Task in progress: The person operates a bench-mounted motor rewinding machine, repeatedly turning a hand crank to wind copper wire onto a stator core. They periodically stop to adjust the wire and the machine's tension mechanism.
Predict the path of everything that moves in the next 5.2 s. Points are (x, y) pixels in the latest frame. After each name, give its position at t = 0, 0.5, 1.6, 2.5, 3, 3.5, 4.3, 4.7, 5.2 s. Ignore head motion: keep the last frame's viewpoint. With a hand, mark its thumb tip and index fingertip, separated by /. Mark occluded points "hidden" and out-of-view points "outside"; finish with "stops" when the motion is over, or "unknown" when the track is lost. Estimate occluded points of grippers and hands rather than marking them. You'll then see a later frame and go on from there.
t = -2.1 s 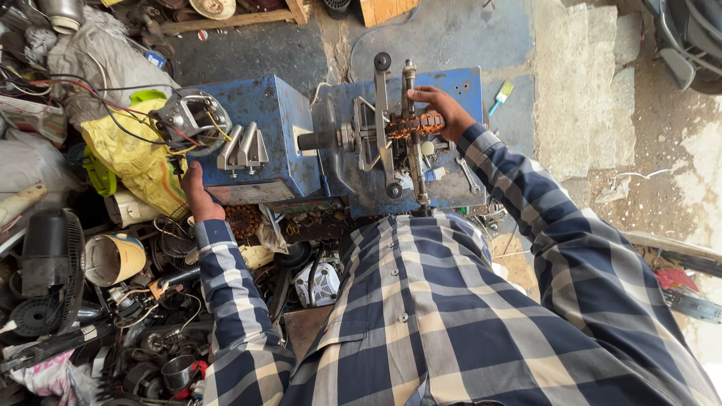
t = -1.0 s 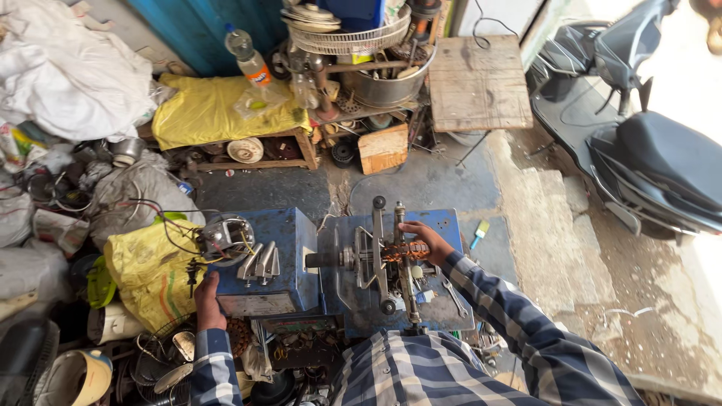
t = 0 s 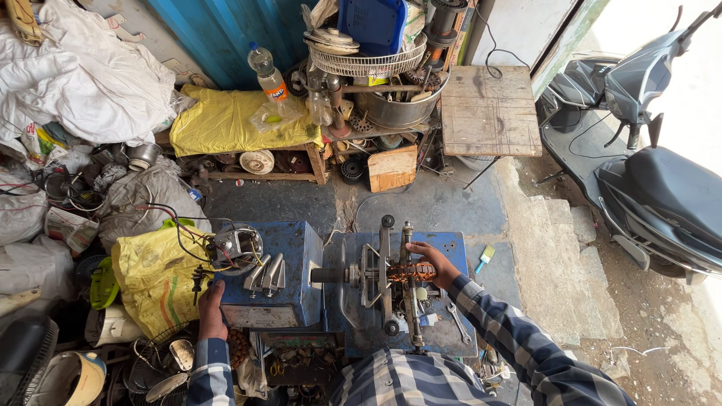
left hand: (221, 279)/(224, 275) (221, 277)/(226, 275) (221, 277)/(221, 271) (222, 279)/(225, 275) (214, 286)/(219, 285) (213, 287)/(214, 294) (209, 289)/(215, 285) stops

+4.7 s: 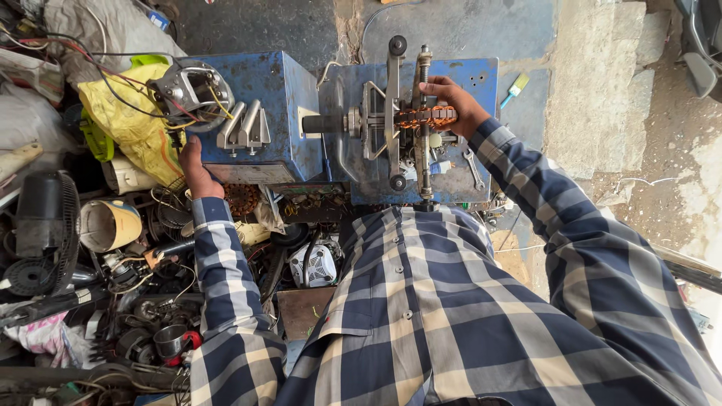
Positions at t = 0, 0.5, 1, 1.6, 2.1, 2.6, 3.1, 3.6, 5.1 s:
left hand: (190, 140)/(197, 135) (193, 140)/(200, 135) (194, 140)/(200, 150) (194, 138)/(201, 143) (197, 140)/(201, 144) (196, 135)/(192, 134) (193, 135)/(194, 124) (194, 132)/(198, 126) (202, 135)/(204, 130)
right hand: (423, 85)/(424, 82) (423, 83)/(423, 80) (424, 83)/(424, 81) (427, 82)/(426, 81) (426, 80)/(426, 79) (428, 79)/(427, 77) (427, 82)/(426, 76) (428, 88)/(426, 82) (460, 79)/(471, 87)

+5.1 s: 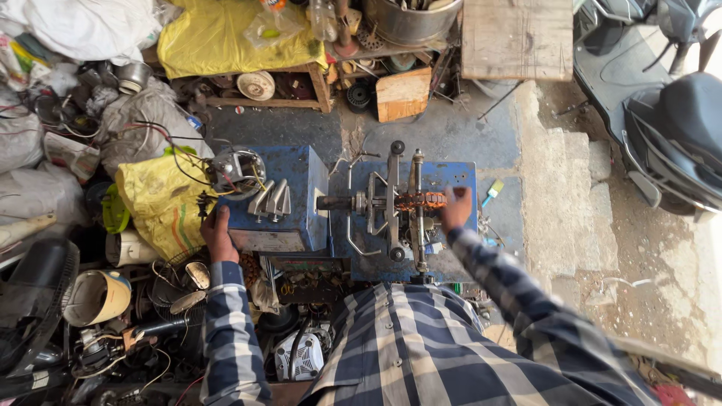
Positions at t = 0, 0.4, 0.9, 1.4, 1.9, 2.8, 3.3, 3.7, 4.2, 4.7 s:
copper-wound stator on shaft: (422, 200) (442, 208) (440, 208) (434, 202) (435, 204) (430, 207) (438, 205) stops
left hand: (225, 210)/(226, 207) (232, 226)/(222, 226) (421, 223)/(412, 218) (431, 214)/(425, 217) (429, 236)/(427, 237) (427, 235)/(423, 240) (422, 222)/(413, 229) (427, 180)/(422, 179) (422, 161)/(419, 165) (415, 155)/(413, 162)
right hand: (445, 180)/(454, 186) (428, 215)/(439, 194) (441, 209)/(453, 193) (439, 207)/(443, 193) (449, 204)/(453, 195) (445, 209)/(444, 207) (435, 227)/(434, 215) (412, 232)/(417, 211) (469, 200)/(472, 190) (448, 211)/(447, 207)

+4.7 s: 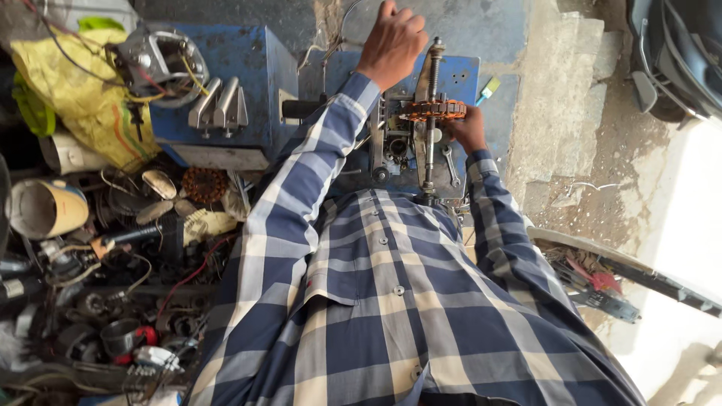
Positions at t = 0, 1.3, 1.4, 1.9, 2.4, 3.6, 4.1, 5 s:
copper-wound stator on shaft: (433, 111) (413, 112) (417, 112) (421, 118) (422, 115) stops
left hand: (415, 37)/(412, 47) (431, 33)/(423, 3) (390, 83)/(380, 45) (141, 124)/(146, 103) (209, 182)/(186, 183) (281, 174)/(281, 174) (153, 118)/(160, 106) (159, 122)/(167, 113)
right hand: (447, 112)/(446, 107) (421, 80)/(412, 74) (436, 61)/(423, 72) (426, 79)/(420, 71) (418, 82)/(425, 70) stops

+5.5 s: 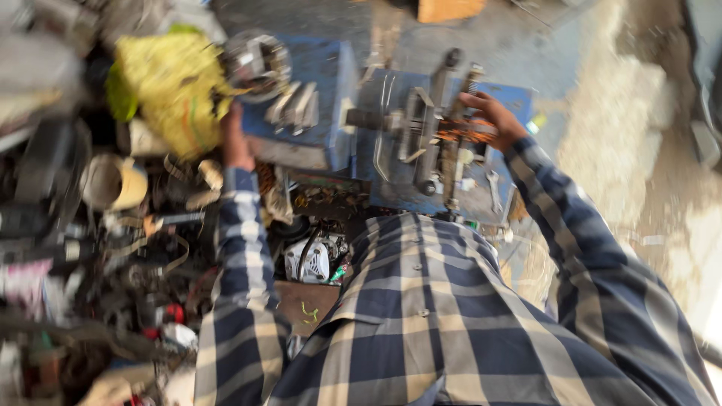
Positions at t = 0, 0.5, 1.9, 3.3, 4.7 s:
copper-wound stator on shaft: (465, 129) (465, 132) (451, 136) stops
right hand: (471, 101)/(464, 99) (472, 112)/(465, 98) (455, 104)/(452, 108) (453, 100)/(447, 104) (456, 98)/(450, 103)

